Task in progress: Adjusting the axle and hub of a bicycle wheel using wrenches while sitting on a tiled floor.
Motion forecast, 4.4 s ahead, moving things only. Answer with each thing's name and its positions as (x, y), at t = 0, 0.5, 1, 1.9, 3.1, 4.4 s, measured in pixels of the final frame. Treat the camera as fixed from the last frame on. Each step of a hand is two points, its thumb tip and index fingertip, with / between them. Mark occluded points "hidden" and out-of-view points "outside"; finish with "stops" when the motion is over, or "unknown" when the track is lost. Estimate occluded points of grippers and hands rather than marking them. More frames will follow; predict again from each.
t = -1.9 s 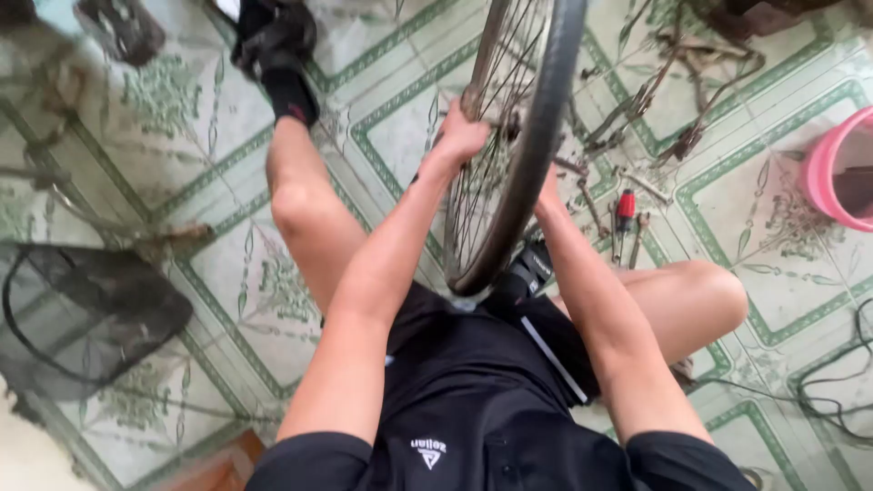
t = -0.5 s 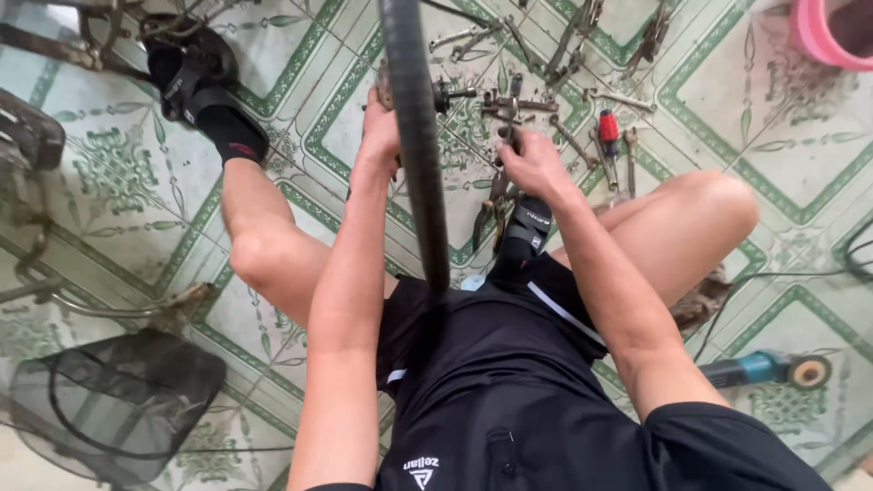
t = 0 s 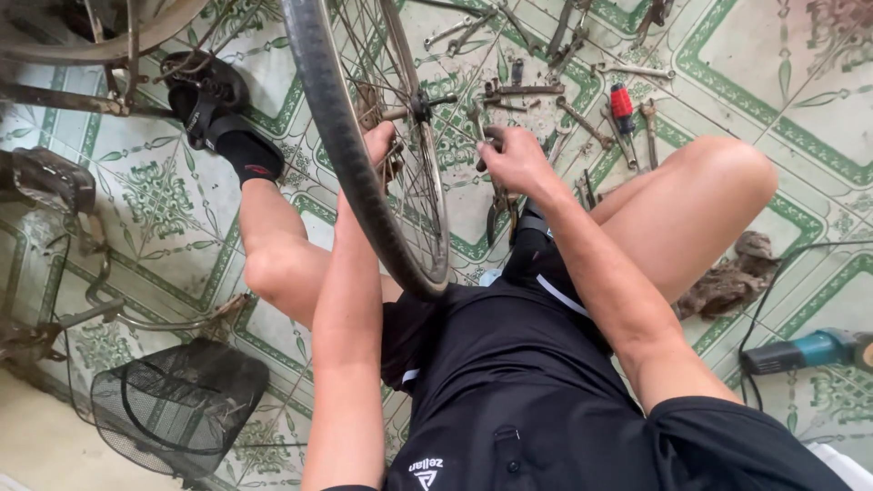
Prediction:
bicycle wheel: (386, 116) (388, 125) (398, 124) (414, 126) (394, 140) (363, 129)
silver wrench: (480, 134) (471, 132) (461, 131) (473, 149) (447, 122) (468, 99)
rusty locking pliers: (378, 136) (373, 129) (368, 119) (376, 120) hidden (365, 151)
left hand: (388, 123)/(356, 104) (391, 134)/(387, 148) (405, 123)/(377, 104) (400, 122)/(366, 106) (396, 135)/(364, 122) (381, 150)/(371, 134)
right hand: (481, 146)/(485, 133) (470, 147)/(474, 124) (459, 142)/(454, 129) (469, 151)/(453, 132) (430, 99)/(442, 108) (466, 83)/(472, 99)

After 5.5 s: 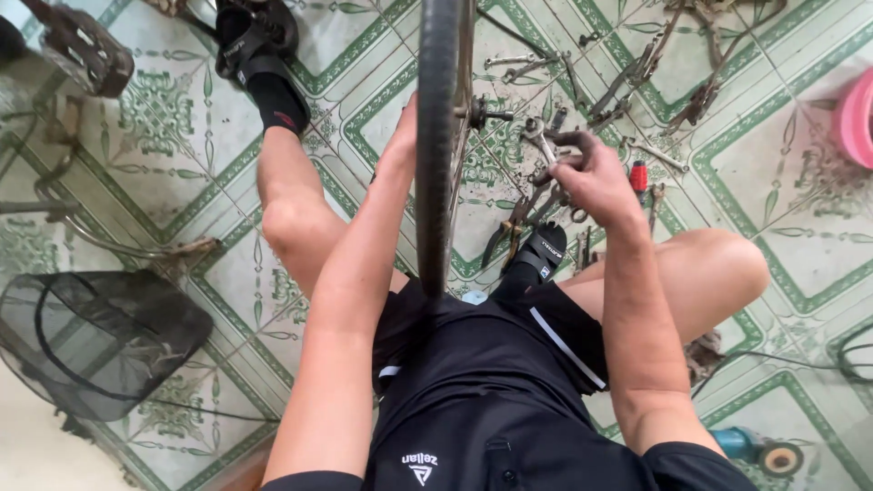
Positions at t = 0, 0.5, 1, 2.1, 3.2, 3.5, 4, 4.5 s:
bicycle wheel: (443, 120) (486, 114) (487, 113) (464, 93) (425, 113) (440, 117) (420, 106) (422, 107)
silver wrench: (554, 166) (544, 144) (539, 149) (513, 134) (497, 105) (481, 178) (516, 141) (508, 130)
rusty locking pliers: hidden (445, 102) (445, 101) (430, 97) hidden hidden (412, 123) (418, 128)
left hand: (443, 92)/(446, 88) (456, 117)/(438, 82) (455, 120)/(435, 86) (453, 103)/(427, 78) (425, 94)/(437, 101) (450, 100)/(445, 93) (426, 118)/(423, 105) (431, 126)/(432, 112)
right hand: (556, 165)/(552, 141) (546, 142)/(544, 132) (548, 144)/(547, 132) (500, 152)/(508, 136) (494, 122)/(498, 97) (481, 181)/(480, 187) (514, 152)/(517, 145) (505, 136)/(497, 125)

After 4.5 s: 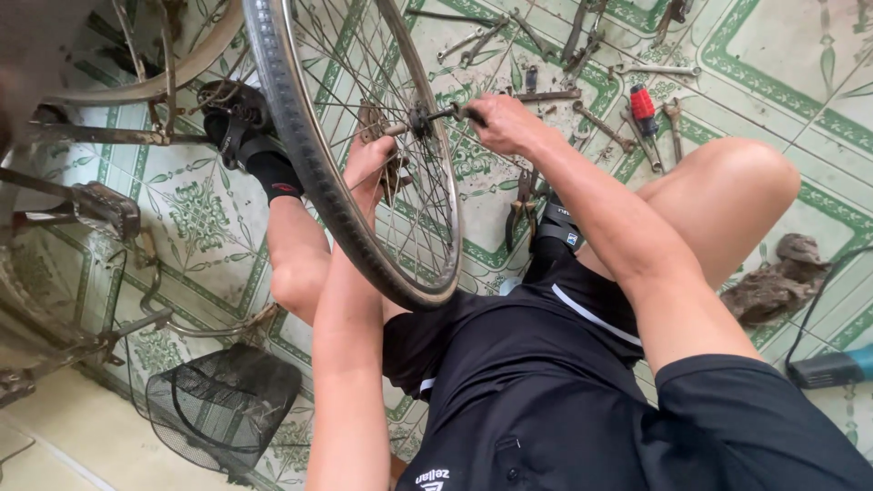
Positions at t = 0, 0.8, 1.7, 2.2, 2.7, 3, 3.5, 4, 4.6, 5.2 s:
bicycle wheel: (379, 130) (418, 114) (461, 73) (451, 75) (403, 128) (391, 131) (389, 132) (386, 130) (404, 129) (430, 119)
silver wrench: (473, 116) outside outside (409, 245) (649, 365) hidden hidden hidden hidden hidden
rusty locking pliers: (383, 150) (388, 116) hidden hidden (412, 151) (393, 151) (394, 148) (394, 145) (402, 142) (408, 144)
left hand: (393, 144)/(393, 129) (417, 105)/(389, 90) (435, 95)/(406, 71) (423, 88)/(397, 77) (400, 123)/(402, 113) (403, 146)/(407, 130) (404, 145)/(403, 134) (405, 144)/(403, 136) (415, 141)/(394, 131) (430, 111)/(431, 107)
right hand: (471, 123)/(462, 115) (483, 87)/(470, 79) (509, 74)/(521, 80) (512, 86)/(527, 82) (501, 144)/(507, 134) (490, 120)/(487, 106) (475, 115)/(472, 107) (461, 145)/(471, 153) (468, 132)/(475, 143) (485, 132)/(496, 146)

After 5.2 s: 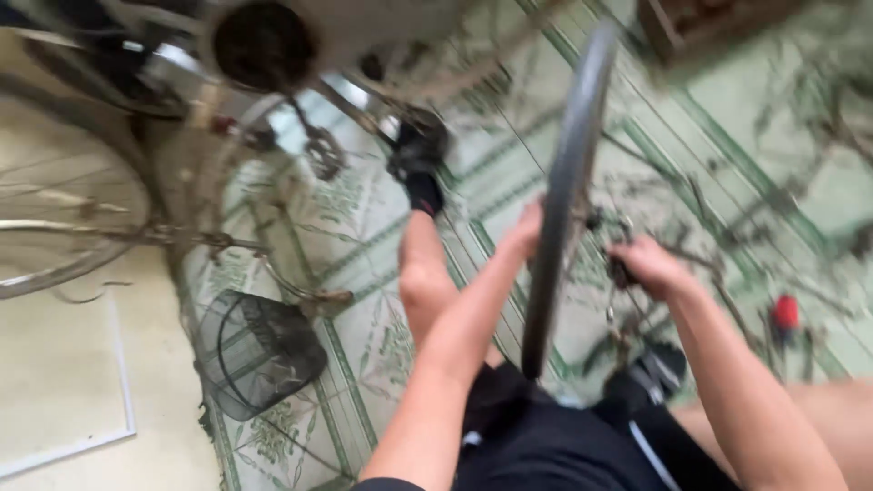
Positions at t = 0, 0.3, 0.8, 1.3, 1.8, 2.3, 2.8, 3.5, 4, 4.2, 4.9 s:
bicycle wheel: (566, 211) (566, 215) (553, 217) (539, 215) (538, 217) (538, 212) (547, 219) (550, 219) (579, 224) (565, 202) (541, 202)
rusty locking pliers: (534, 222) (539, 224) (547, 227) (532, 226) (531, 230) (534, 225) hidden hidden (553, 209) (536, 204) hidden
left hand: (571, 205)/(571, 204) (566, 207)/(558, 202) (561, 224)/(561, 213) (544, 226)/(544, 213) (544, 226)/(540, 203) (545, 222)/(539, 220) (543, 206)/(549, 210) (553, 206)/(554, 198) (588, 220)/(555, 197) (570, 214)/(539, 189) (562, 234)/(577, 241)
right hand: (606, 246)/(610, 262) (611, 226)/(619, 206) (631, 259)/(641, 252) (625, 238)/(626, 231) (624, 216)/(615, 203) (602, 251)/(618, 260) (610, 264)/(608, 267) (614, 263)/(624, 255) (615, 265)/(634, 251) (609, 235)/(620, 252) (602, 216)/(609, 200)

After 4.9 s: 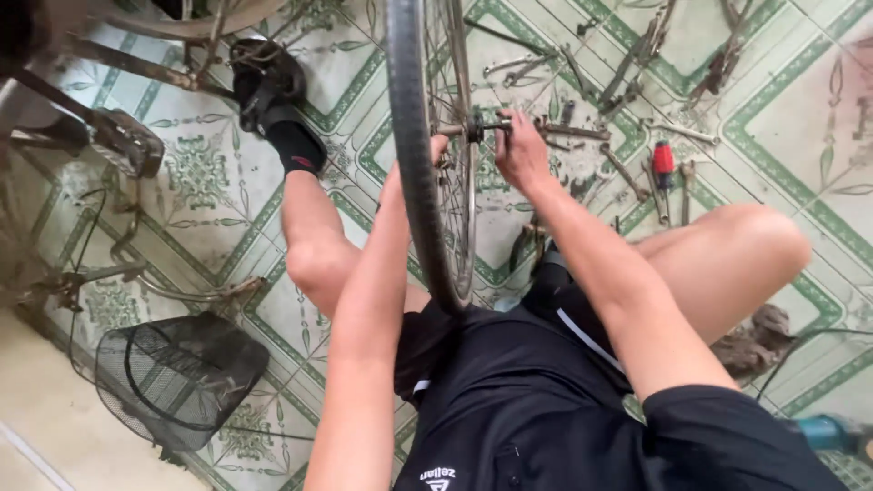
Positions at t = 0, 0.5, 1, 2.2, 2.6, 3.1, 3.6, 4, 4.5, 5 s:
bicycle wheel: (436, 132) (450, 132) (462, 125) (432, 150) (435, 154) (440, 158) (442, 161) (447, 161) (452, 151) (429, 152)
rusty locking pliers: hidden hidden (433, 128) (432, 166) (436, 171) (440, 172) (450, 186) (440, 168) (427, 144) (434, 180)
left hand: (467, 159)/(484, 162) (448, 132)/(452, 114) (469, 128)/(437, 113) (444, 159)/(439, 144) (447, 166)/(447, 156) (448, 171)/(438, 148) (452, 159)/(448, 149) (439, 146)/(448, 151) (460, 143)/(438, 128) (445, 150)/(441, 146)
right hand: (499, 129)/(502, 110) (499, 166)/(513, 178) (499, 156)/(504, 172) (532, 167)/(537, 162) (528, 149)/(529, 141) (527, 146)/(519, 136) (508, 190)/(519, 198) (500, 155)/(506, 154) (506, 215)/(509, 217) (517, 183)/(522, 168)

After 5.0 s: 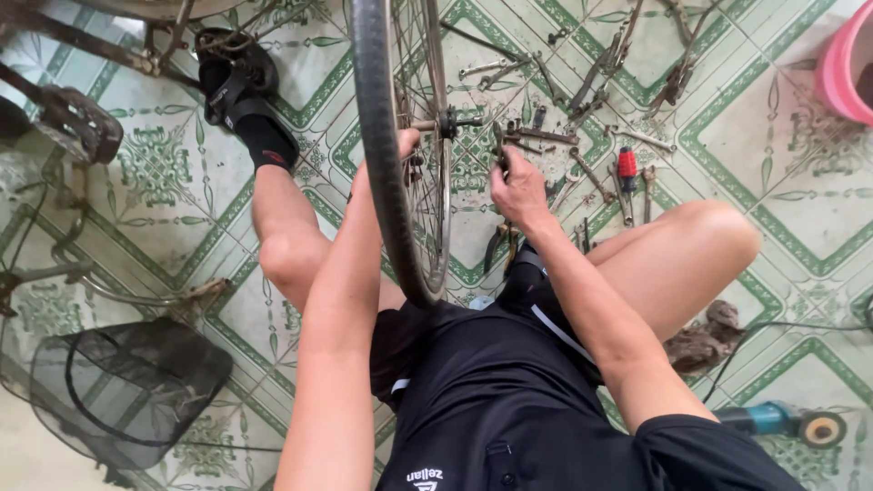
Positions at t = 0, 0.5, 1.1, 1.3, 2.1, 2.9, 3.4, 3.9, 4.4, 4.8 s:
bicycle wheel: (406, 127) (415, 119) (416, 115) (421, 105) (425, 112) (424, 115) (405, 108) (411, 110) (408, 110) (420, 116)
rusty locking pliers: (411, 157) (420, 148) hidden hidden hidden hidden (405, 130) (413, 132) (410, 132) hidden
left hand: (424, 125)/(419, 121) (427, 124)/(419, 127) (424, 122)/(415, 133) (419, 93)/(429, 95) (431, 110)/(433, 118) (420, 101)/(430, 100) (418, 122)/(425, 111) (425, 130)/(427, 122) (422, 127)/(420, 126) (429, 121)/(422, 110)
right hand: (496, 163)/(500, 148) (490, 148)/(494, 122) (489, 147)/(490, 127) (475, 147)/(491, 156) (493, 139)/(498, 121) (528, 138)/(527, 134) (506, 132)/(510, 126) (504, 113)/(502, 103) (479, 146)/(479, 159) (484, 153)/(500, 159)

